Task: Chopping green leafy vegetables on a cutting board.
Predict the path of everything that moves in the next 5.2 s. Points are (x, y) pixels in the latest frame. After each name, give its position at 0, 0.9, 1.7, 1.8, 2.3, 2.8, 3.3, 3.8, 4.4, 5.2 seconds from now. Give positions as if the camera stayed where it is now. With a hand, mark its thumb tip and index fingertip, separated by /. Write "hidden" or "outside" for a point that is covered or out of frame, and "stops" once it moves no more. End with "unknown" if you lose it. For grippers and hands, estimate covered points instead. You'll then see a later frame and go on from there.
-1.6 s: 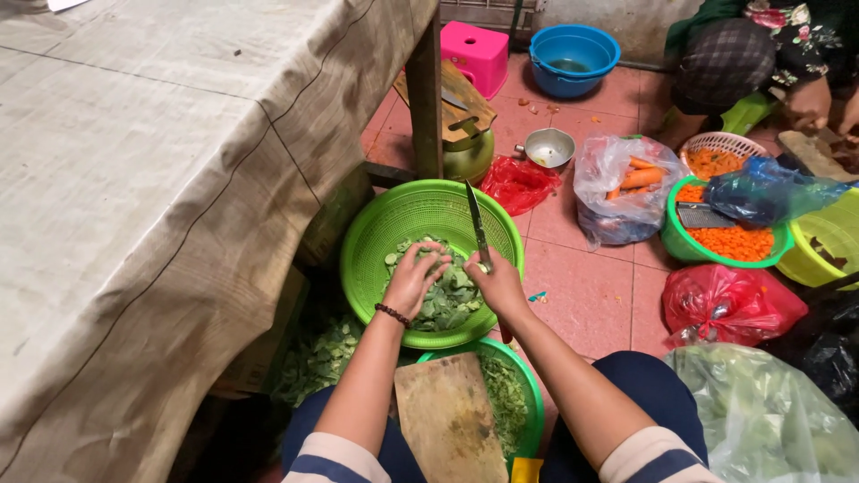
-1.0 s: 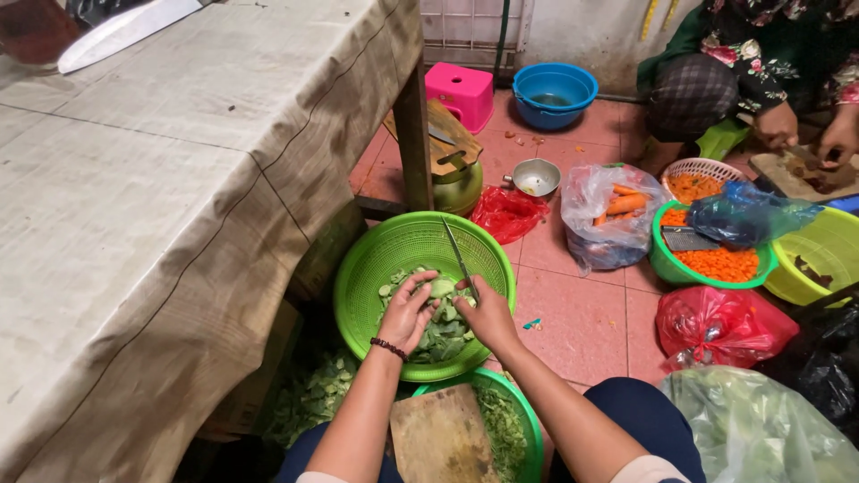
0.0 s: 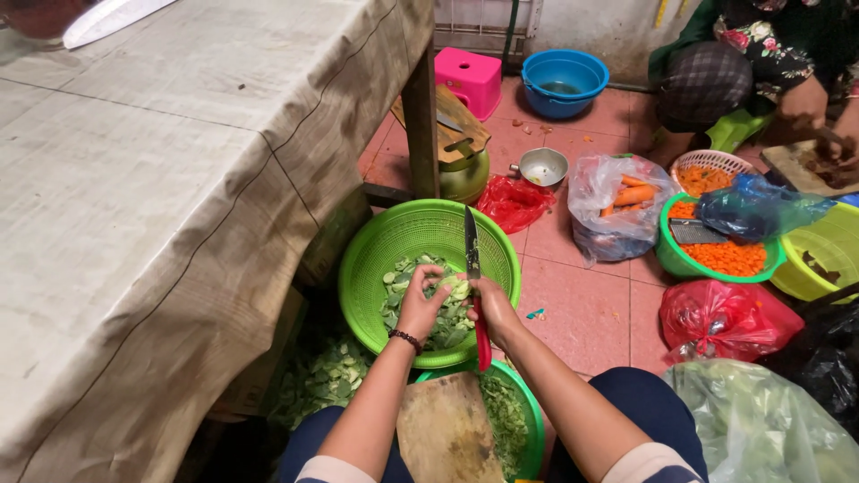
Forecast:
red-handled kitchen knife: (474, 278) (480, 279) (476, 278) (481, 274) (492, 287) (524, 410) (496, 430) (492, 433) (488, 432) (488, 443)
small bunch of pale green leaves: (455, 287) (450, 286) (442, 285) (436, 284) (420, 300) (458, 422) (445, 408) (464, 420) stops
left hand: (451, 287)/(443, 273) (448, 289)/(453, 272) (448, 299)/(444, 273) (444, 296)/(439, 272) (425, 314)/(421, 290) (458, 440)/(451, 410) (442, 425)/(437, 395) (466, 430)/(457, 410) (467, 422)/(464, 412) (468, 421)/(463, 411)
right hand: (474, 280)/(458, 277) (455, 291)/(462, 284) (466, 288)/(459, 282) (473, 286)/(466, 279) (492, 299)/(500, 293) (546, 432)/(546, 422) (520, 454)/(515, 442) (512, 459)/(512, 453) (508, 462)/(508, 450) (509, 474)/(507, 465)

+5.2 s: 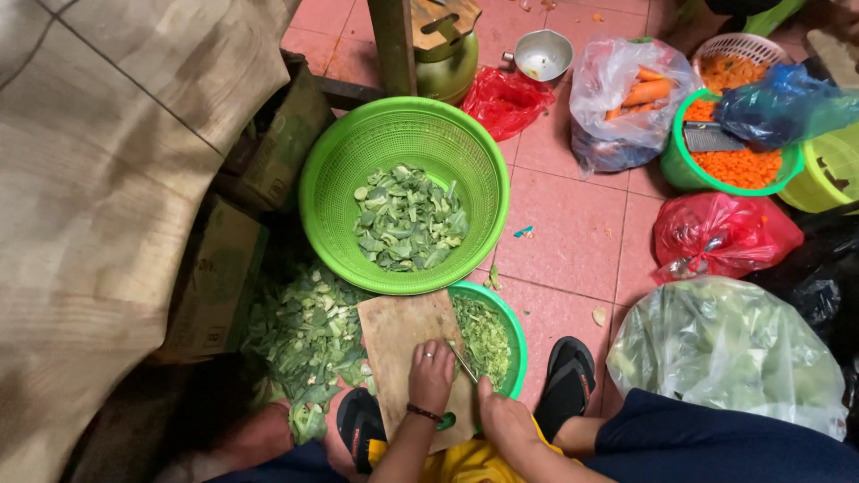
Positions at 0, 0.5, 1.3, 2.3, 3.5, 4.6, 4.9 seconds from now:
red-handled kitchen knife: (471, 373) (472, 372) (480, 356) (470, 355) (469, 369) stops
right hand: (491, 401)/(490, 392) (491, 398)/(489, 382) (494, 378)/(495, 371) (487, 378)/(487, 369) (488, 395)/(487, 387) (494, 387)/(491, 378) (497, 393)/(493, 385)

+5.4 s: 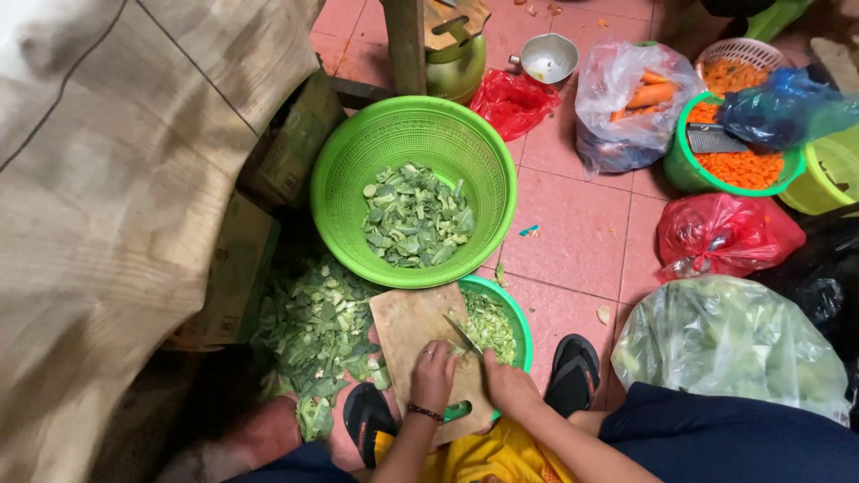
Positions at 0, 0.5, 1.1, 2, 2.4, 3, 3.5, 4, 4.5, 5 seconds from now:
left hand: (454, 355)/(448, 346) (453, 353)/(451, 346) (453, 361)/(453, 354) (454, 356)/(449, 352) (460, 351)/(455, 341) (472, 360)/(463, 345) (455, 348)/(452, 341) (460, 354)/(453, 338) stops
right hand: (495, 373)/(492, 360) (504, 387)/(498, 371) (496, 380)/(492, 367) (496, 377)/(493, 365) (500, 379)/(498, 369) (497, 377)/(494, 364) (499, 384)/(496, 372) (492, 372)/(489, 363) (501, 381)/(500, 375) (501, 390)/(499, 383)

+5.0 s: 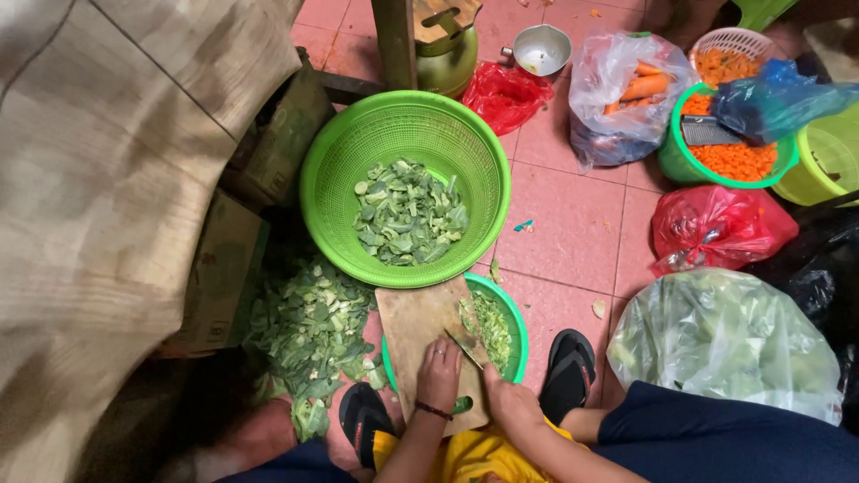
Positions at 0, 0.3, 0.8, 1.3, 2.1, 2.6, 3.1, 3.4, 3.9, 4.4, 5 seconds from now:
red-handled kitchen knife: (476, 356) (472, 353) (477, 360) (483, 340) (467, 351) (462, 347) (473, 347) stops
left hand: (458, 354)/(455, 346) (454, 356)/(453, 345) (455, 353)/(452, 343) (457, 355)/(454, 347) (447, 342)/(443, 337) (448, 347)/(442, 335) (450, 343)/(448, 334) (453, 342)/(449, 335) (447, 344)/(448, 339) stops
right hand: (497, 386)/(495, 379) (494, 378)/(491, 367) (499, 392)/(496, 380) (501, 366)/(499, 357) (493, 376)/(491, 368) (488, 371)/(482, 357) (494, 372)/(492, 363) (495, 380)/(494, 372) (494, 374)/(492, 364) (487, 365)/(485, 356) (486, 370)/(485, 362)

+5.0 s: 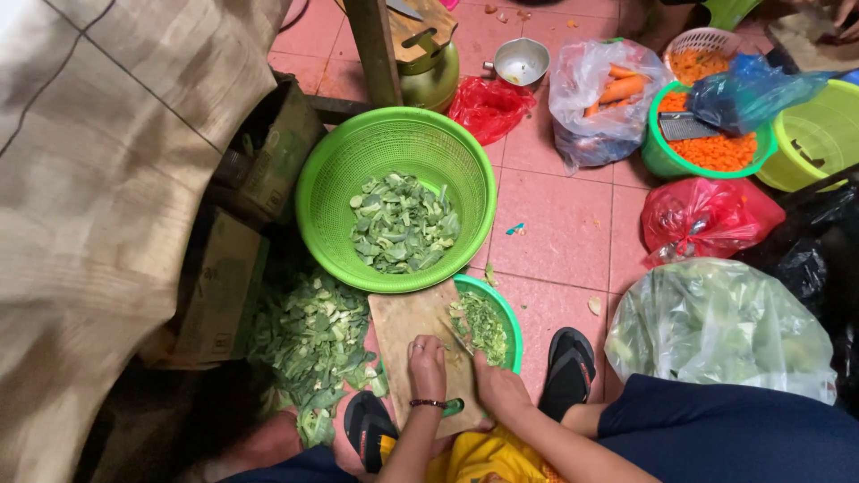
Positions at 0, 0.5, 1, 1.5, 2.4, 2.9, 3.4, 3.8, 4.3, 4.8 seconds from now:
red-handled kitchen knife: (467, 347) (471, 346) (475, 343) (460, 358) (494, 363) (491, 384) (493, 361) (549, 353) (554, 333) (537, 325)
wooden cutting board with handle slot: (427, 357) (427, 357) (413, 365) (348, 386) (388, 388) (424, 375) (423, 368) (410, 370) (425, 367) (425, 367)
left hand: (441, 349)/(440, 346) (433, 347)/(423, 333) (379, 356)/(368, 363) (320, 370)/(308, 365) (350, 372)/(349, 359) (385, 361)/(384, 345) (388, 348)/(388, 331) (377, 357)/(371, 353) (378, 258)/(365, 251) (416, 242)/(381, 223)
right hand: (484, 371)/(483, 364) (489, 371)/(488, 361) (491, 367)/(491, 353) (482, 381)/(475, 361) (509, 384)/(508, 370) (504, 405)/(499, 386) (513, 382)/(504, 366) (578, 372)/(561, 349) (591, 355)/(565, 332) (584, 343)/(559, 321)

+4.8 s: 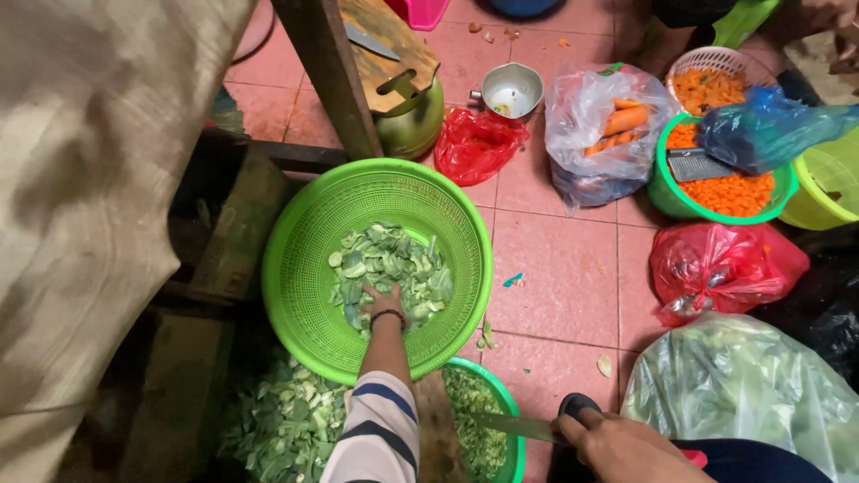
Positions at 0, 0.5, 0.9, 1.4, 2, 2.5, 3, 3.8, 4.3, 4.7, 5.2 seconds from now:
red-handled kitchen knife: (544, 429) (539, 422) (532, 430) (511, 386) (438, 376) (470, 359) (464, 375) (415, 459) (463, 408) (457, 449) (466, 417)
handful of dark green leaves: (376, 284) (379, 270) (360, 281) (370, 338) (436, 429) (437, 427) (434, 432) (438, 453) (440, 436) (436, 439) (447, 428)
left hand: (416, 300)/(379, 279) (391, 282)/(379, 265) (368, 295)/(360, 282) (386, 356)/(373, 337) (432, 434)/(417, 419) (413, 417)/(401, 404) (394, 432)/(393, 422) (423, 417)/(425, 416) (442, 439)/(447, 434) (443, 441)/(446, 433) (438, 421)/(425, 411)
right hand: (599, 457)/(569, 425) (582, 447)/(553, 417) (561, 448)/(545, 430) (513, 408)/(518, 390) (439, 426)/(451, 409) (460, 402)/(464, 382) (463, 416)/(476, 409) outside/(420, 451) (475, 443)/(487, 425) (483, 482)/(480, 458) (477, 456)/(489, 434)

